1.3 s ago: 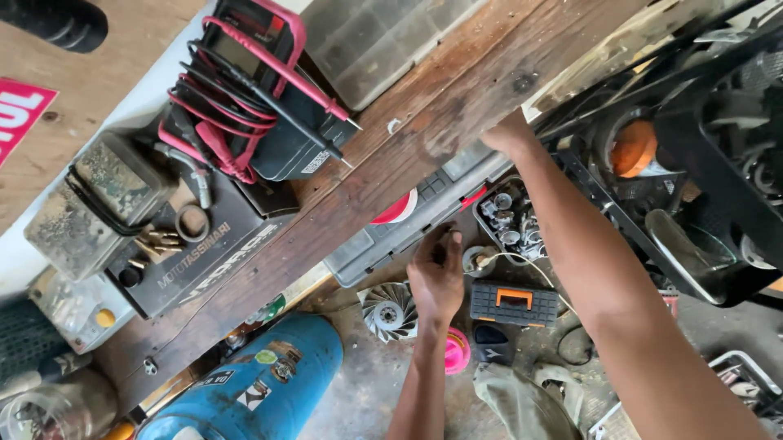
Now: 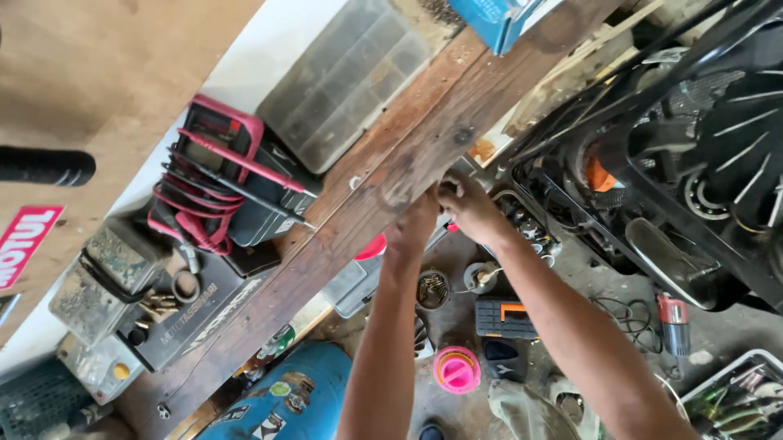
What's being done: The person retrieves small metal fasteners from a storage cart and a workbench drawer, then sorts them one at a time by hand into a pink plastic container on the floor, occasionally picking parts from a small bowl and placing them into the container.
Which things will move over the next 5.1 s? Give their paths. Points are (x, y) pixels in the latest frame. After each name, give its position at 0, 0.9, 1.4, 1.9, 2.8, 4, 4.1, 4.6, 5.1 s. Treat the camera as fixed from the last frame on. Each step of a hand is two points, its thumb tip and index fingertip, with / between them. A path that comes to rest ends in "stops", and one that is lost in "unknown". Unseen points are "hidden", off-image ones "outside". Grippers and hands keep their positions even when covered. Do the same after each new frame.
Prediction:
clear toolbox compartment lid: (458, 171) (460, 158) (439, 178) (418, 215) stops
small metal wire clips and fasteners: hidden hidden hidden (422, 248) outside outside outside outside outside
left hand: (425, 166)/(420, 187) (414, 178)/(400, 158) (407, 187)/(393, 170) (386, 226)/(429, 217) outside outside outside outside outside
right hand: (434, 195)/(432, 189) (466, 166)/(464, 159) (444, 158)/(446, 135) (441, 169)/(449, 169) outside outside outside outside outside

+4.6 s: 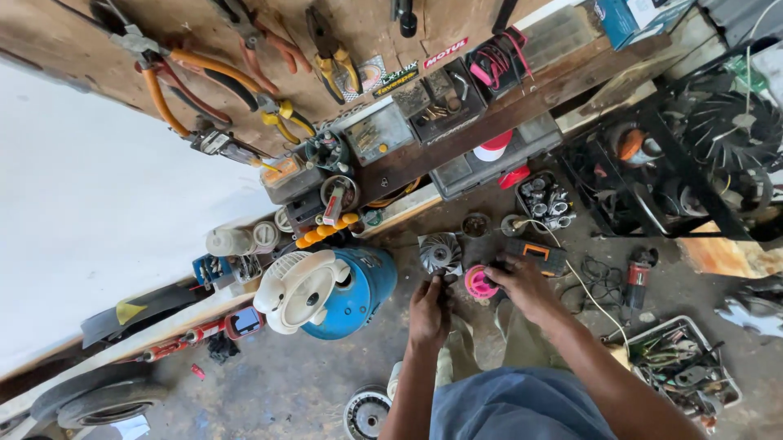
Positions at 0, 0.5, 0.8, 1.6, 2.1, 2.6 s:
small metal wire clips and fasteners: (442, 293) (440, 306) (452, 304) (465, 275) (493, 275) (464, 283)
left hand: (436, 276)/(440, 273) (432, 297)/(434, 289) (446, 297)/(453, 288) (459, 267)/(465, 259) (479, 267)/(491, 251) (453, 275)/(461, 255)
right hand: (489, 271)/(490, 264) (514, 273)/(516, 271) (500, 278)/(499, 277) (511, 260)/(514, 258) (517, 289)/(515, 274) (469, 292)/(473, 285)

